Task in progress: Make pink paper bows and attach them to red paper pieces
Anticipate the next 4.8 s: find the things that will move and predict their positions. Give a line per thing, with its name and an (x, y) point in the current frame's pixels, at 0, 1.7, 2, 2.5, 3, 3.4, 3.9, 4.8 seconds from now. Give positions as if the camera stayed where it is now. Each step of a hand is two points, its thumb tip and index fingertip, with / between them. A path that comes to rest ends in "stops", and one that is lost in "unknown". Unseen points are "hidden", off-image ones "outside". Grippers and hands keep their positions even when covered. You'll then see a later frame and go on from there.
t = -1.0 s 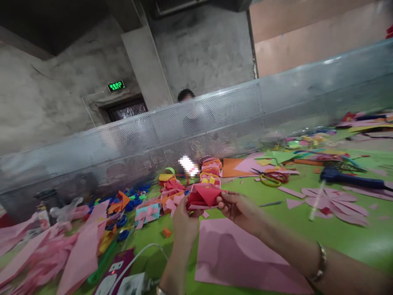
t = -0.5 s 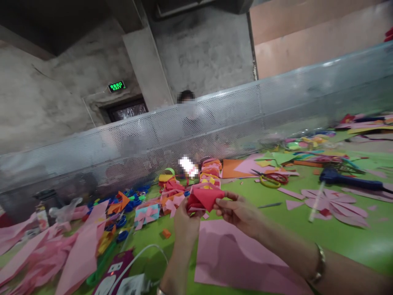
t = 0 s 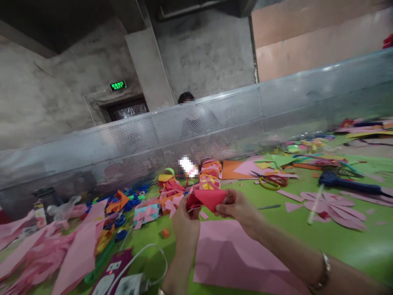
red paper piece with pink stripe: (207, 200) (205, 197) (209, 198) (202, 204) (198, 206) (201, 207) (202, 202) (203, 201)
right hand: (215, 209)/(217, 198) (216, 200)/(219, 192) (220, 201)/(217, 193) (216, 210)/(209, 199) (211, 202)/(211, 200) (211, 214)/(213, 211) (212, 200)/(214, 196) (212, 205)/(214, 201)

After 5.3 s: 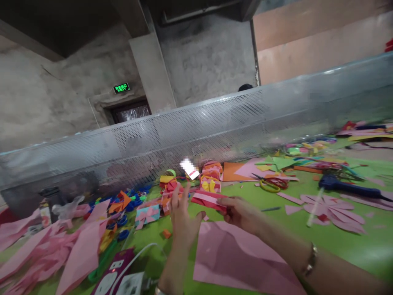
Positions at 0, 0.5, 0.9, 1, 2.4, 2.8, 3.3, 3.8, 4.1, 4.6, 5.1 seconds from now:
red paper piece with pink stripe: (209, 201) (208, 213) (209, 213) (210, 212) (204, 212) (204, 214) (205, 215) (205, 217) (205, 217) (205, 219) (208, 221)
yellow-handled scissors: (265, 183) (265, 183) (265, 183) (265, 183) hidden (233, 210) (232, 211) (233, 214) (232, 214) (233, 216) (233, 218)
left hand: (203, 211)/(191, 190) (204, 211)/(203, 206) (210, 210)/(205, 198) (210, 210)/(205, 199) (201, 208)/(200, 206) (202, 209)/(202, 207) (202, 212)/(202, 210) (202, 212)/(201, 210) (202, 212)/(201, 211) (203, 213)/(201, 211) (205, 215)/(203, 214)
right hand: (216, 202)/(220, 203) (216, 199)/(213, 196) (216, 204)/(216, 213) (217, 205)/(216, 211) unknown

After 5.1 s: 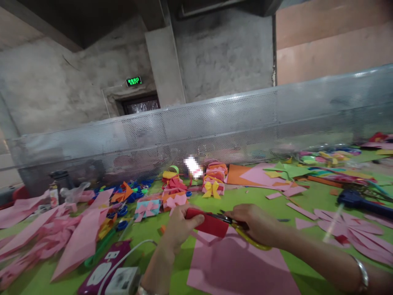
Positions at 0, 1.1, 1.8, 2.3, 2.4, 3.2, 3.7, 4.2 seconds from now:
red paper piece with pink stripe: (208, 223) (213, 208) (219, 213) (167, 206) stops
yellow-handled scissors: (235, 224) (288, 196) stops
small black thread snips: (236, 226) (236, 226) (236, 226) (236, 226) (236, 226) (236, 206) (238, 186) (248, 193)
left hand: (205, 217)/(204, 216) (211, 214)/(213, 209) (216, 216)/(211, 211) (203, 217)/(201, 212) (214, 225)/(214, 220) (211, 220)/(214, 221) unknown

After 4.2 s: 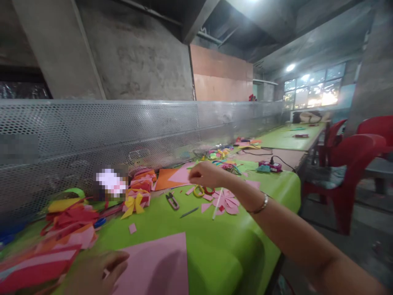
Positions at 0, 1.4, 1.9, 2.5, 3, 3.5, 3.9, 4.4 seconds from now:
pink paper bow: (224, 199) (130, 248) (122, 263) (128, 257) (131, 260) (133, 266) (130, 272) (127, 262)
left hand: (125, 260)/(128, 260) (105, 253)/(122, 247) (115, 256)/(109, 251) (119, 259)/(120, 254) (113, 254)/(112, 227) (128, 272)/(129, 255) (130, 265)/(129, 252) (128, 264)/(124, 240)
right hand: (194, 183)/(194, 187) (139, 222)/(134, 229) (140, 227)/(136, 233) (136, 221)/(137, 233) (134, 251)/(126, 232) unknown

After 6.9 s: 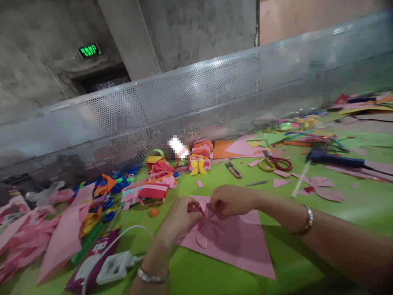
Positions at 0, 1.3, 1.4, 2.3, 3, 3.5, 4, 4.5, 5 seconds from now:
pink paper bow: (206, 218) (204, 204) (203, 197) (200, 193) (203, 196) stops
left hand: (201, 213)/(202, 210) (199, 192)/(201, 196) (201, 190)/(200, 184) (201, 190)/(200, 194) (204, 194)/(202, 199) (207, 195)/(202, 204) (202, 196)/(195, 186) (203, 191)/(199, 193) (202, 195)/(197, 196)
right hand: (225, 216)/(222, 219) (208, 197)/(222, 198) (207, 189)/(221, 192) (206, 194)/(203, 189) (208, 199)/(204, 197) (206, 192)/(211, 189) (208, 187)/(213, 190) (207, 180)/(211, 180) (207, 182)/(218, 194)

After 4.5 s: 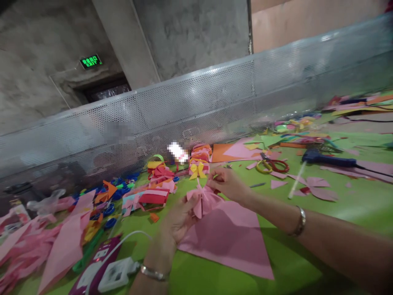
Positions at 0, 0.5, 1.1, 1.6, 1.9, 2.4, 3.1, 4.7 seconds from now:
pink paper bow: (203, 197) (203, 200) (200, 197) (198, 195) (201, 201) (207, 208) (206, 208) (201, 203)
left hand: (202, 195)/(199, 197) (201, 199)/(197, 199) (201, 200)/(193, 197) (202, 200)/(195, 194) (204, 203)/(197, 198) (212, 210)/(208, 201) (211, 210)/(202, 206) (201, 197)/(196, 197)
right hand: (206, 183)/(209, 184) (206, 186)/(216, 198) (205, 182)/(221, 189) (205, 185)/(217, 193) (209, 184)/(211, 188) (201, 190)/(211, 197) (201, 190)/(212, 197) (217, 167)/(216, 165)

